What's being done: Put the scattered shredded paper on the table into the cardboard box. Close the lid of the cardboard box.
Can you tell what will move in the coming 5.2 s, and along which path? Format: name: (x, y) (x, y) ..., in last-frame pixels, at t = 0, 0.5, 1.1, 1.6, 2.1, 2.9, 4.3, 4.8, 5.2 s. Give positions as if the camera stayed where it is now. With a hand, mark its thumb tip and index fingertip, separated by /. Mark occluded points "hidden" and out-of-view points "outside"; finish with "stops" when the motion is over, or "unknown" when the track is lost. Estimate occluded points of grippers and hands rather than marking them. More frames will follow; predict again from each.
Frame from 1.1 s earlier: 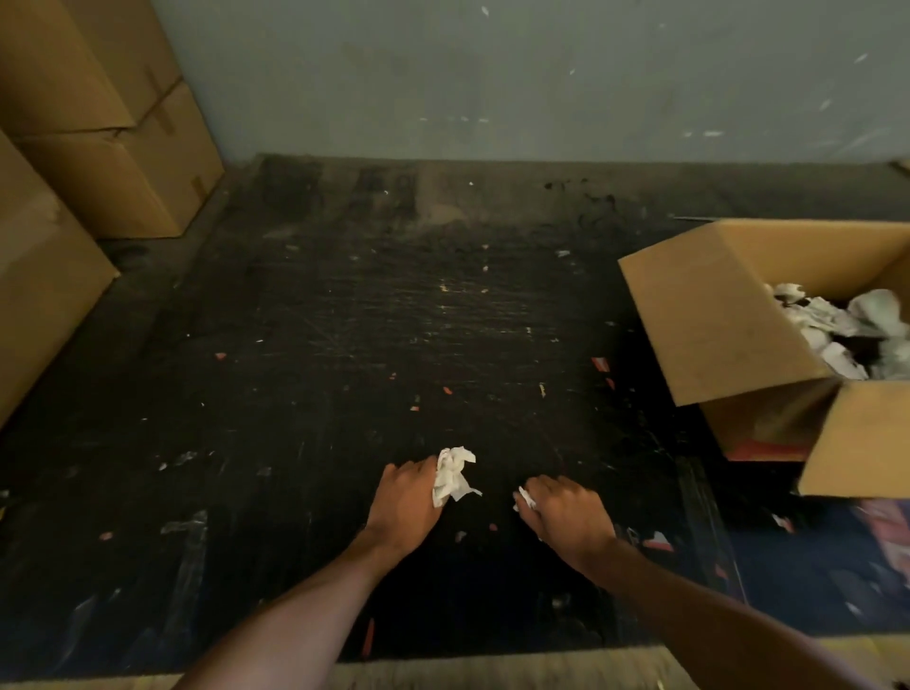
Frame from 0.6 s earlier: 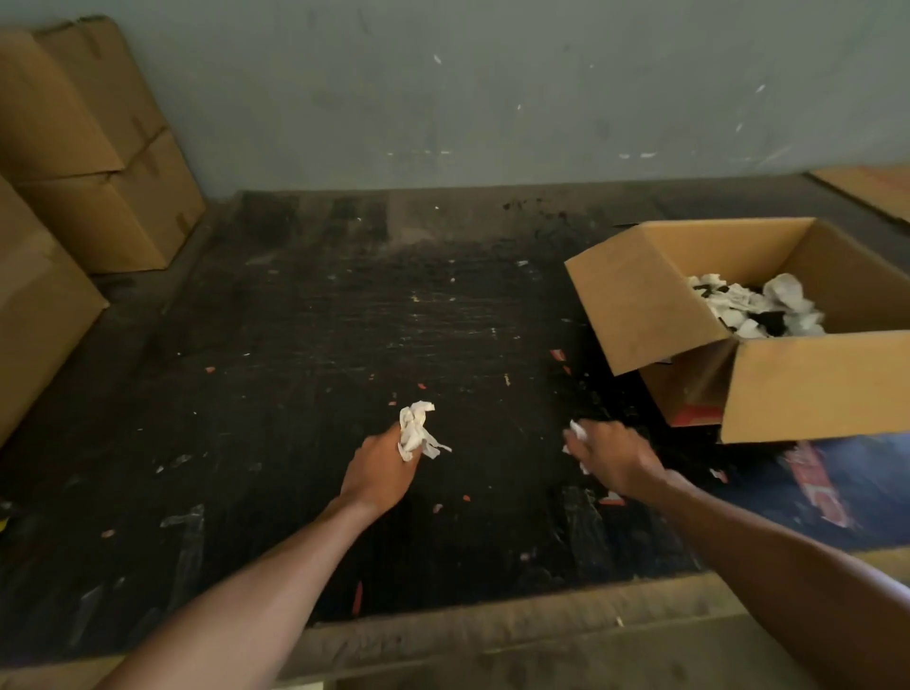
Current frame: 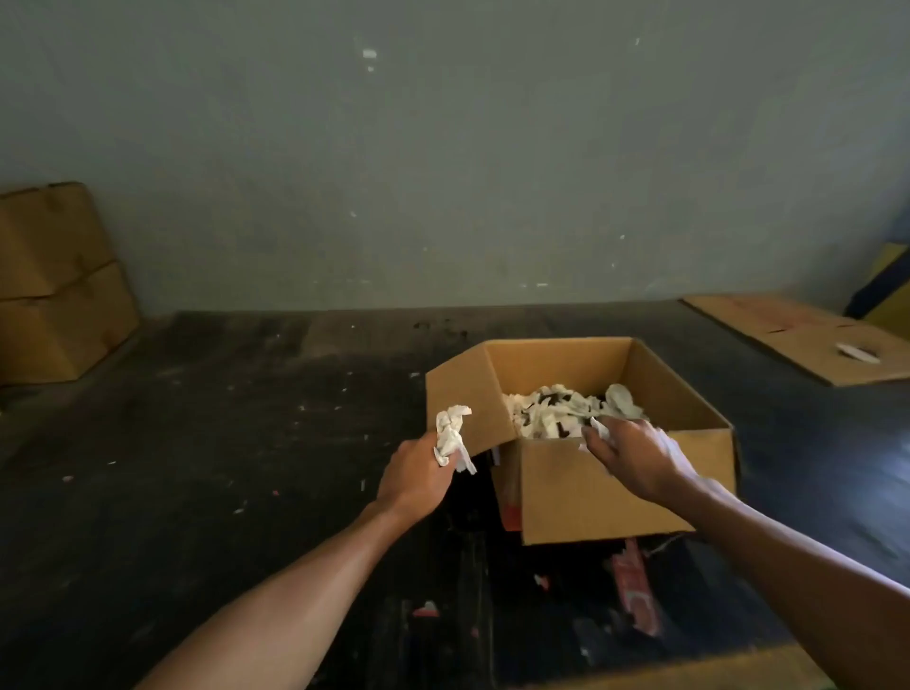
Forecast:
bunch of white shredded paper: (452, 435) (543, 373) (563, 385) hidden hidden hidden hidden hidden hidden
bunch of white shredded paper: (599, 430) (654, 370) (599, 361) hidden hidden hidden hidden hidden hidden
cardboard box with red print: (583, 434) (583, 434) (583, 434) (583, 434) (583, 434) (583, 434) (603, 432) (618, 431) (624, 433)
left hand: (453, 444)/(454, 445) (552, 380)/(545, 391) (583, 404)/(552, 369) (605, 426)/(550, 409) (587, 460)/(539, 421) (597, 452)/(565, 437) (505, 403)/(475, 408) (493, 427)/(480, 438) (560, 391)/(524, 368)
right hand: (585, 427)/(605, 454) (640, 367)/(650, 390) (589, 359)/(590, 353) (592, 393)/(583, 383) (560, 422)/(548, 407) (616, 454)/(600, 446) (781, 412)/(785, 415) (719, 351)/(684, 358) (660, 426)/(638, 418)

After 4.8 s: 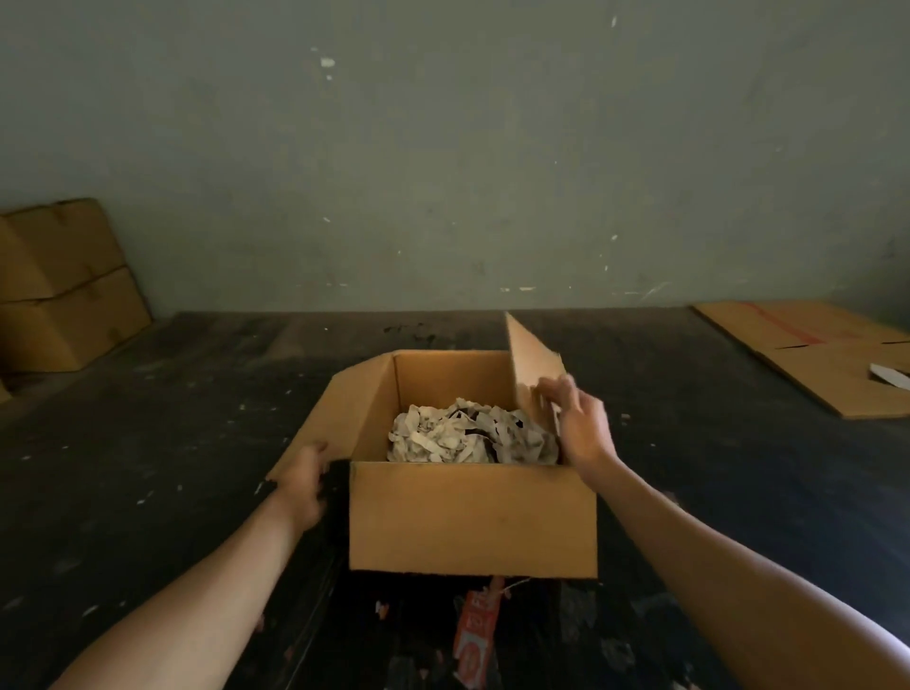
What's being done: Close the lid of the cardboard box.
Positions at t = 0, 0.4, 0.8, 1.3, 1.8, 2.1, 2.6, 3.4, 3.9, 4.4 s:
left hand: (330, 444)/(327, 454) (378, 413)/(355, 385) (436, 483)/(427, 445) (388, 443)/(411, 451) (384, 407)/(373, 396) (403, 399)/(376, 378) (406, 391)/(380, 375) (404, 388)/(366, 370) (405, 398)/(383, 380) (437, 407)/(428, 387)
right hand: (563, 377)/(538, 382) (496, 458)/(494, 445) (571, 506)/(535, 449) (587, 523)/(564, 455) (561, 410)/(582, 388) (536, 396)/(560, 368) (536, 343)/(549, 361) (552, 340)/(540, 331) (504, 410)/(524, 384) (503, 401)/(518, 371)

